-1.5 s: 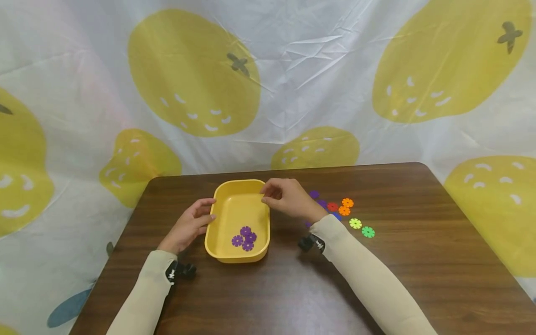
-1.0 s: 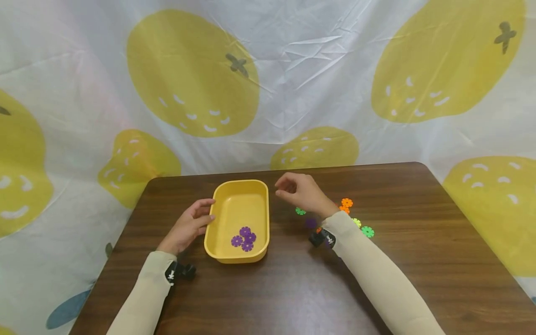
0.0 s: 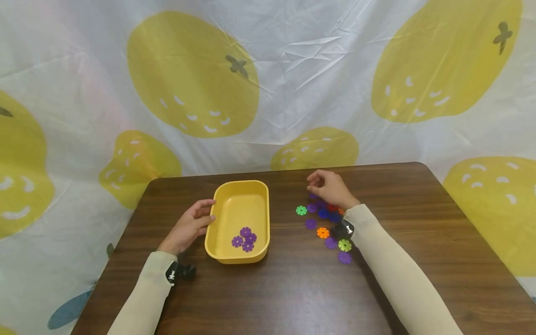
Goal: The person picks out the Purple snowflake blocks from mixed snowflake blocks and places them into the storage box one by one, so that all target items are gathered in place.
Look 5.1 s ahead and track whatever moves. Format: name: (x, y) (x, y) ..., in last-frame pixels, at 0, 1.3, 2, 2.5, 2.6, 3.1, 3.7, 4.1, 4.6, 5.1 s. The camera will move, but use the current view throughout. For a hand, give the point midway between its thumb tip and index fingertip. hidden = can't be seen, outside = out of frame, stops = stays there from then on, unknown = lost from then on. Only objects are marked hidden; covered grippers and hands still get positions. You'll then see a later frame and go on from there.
purple snowflake block: (314, 196) (315, 196) (312, 193) (304, 187) (302, 186) (292, 184) (272, 188) (262, 194) (253, 202) (247, 208)
right hand: (309, 183) (314, 194) (311, 191) (303, 186) (301, 185) (292, 183) (274, 187) (265, 192) (256, 201) (252, 206)

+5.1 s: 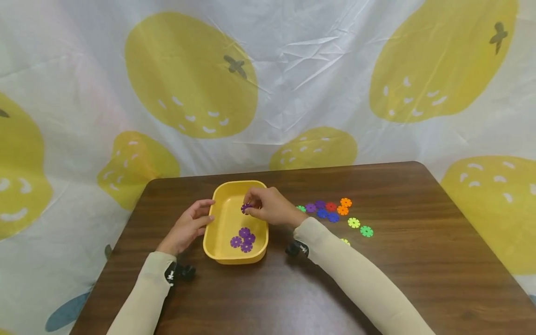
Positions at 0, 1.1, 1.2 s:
purple snowflake block: (246, 208) (236, 227) (236, 227)

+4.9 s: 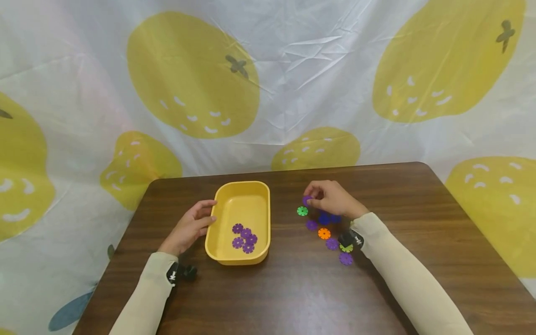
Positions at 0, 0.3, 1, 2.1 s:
purple snowflake block: (307, 200) (304, 198) (293, 195) (260, 197)
right hand: (307, 199) (304, 196) (293, 193) (263, 195)

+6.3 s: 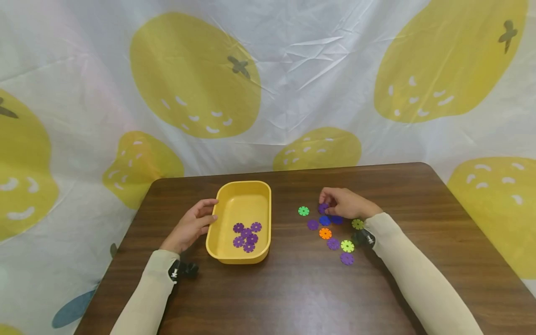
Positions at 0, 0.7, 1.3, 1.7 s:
purple snowflake block: (323, 208) (310, 196) (296, 193) (277, 191)
right hand: (323, 206) (309, 195) (295, 192) (280, 191)

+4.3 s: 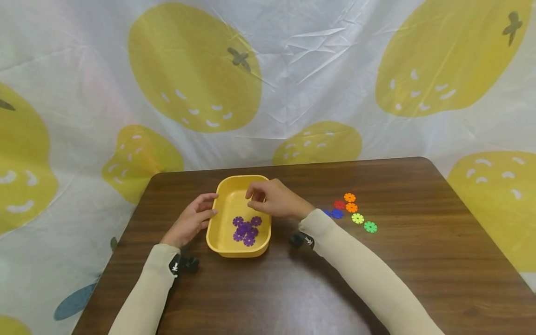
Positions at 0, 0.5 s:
right hand: (253, 200) (269, 197)

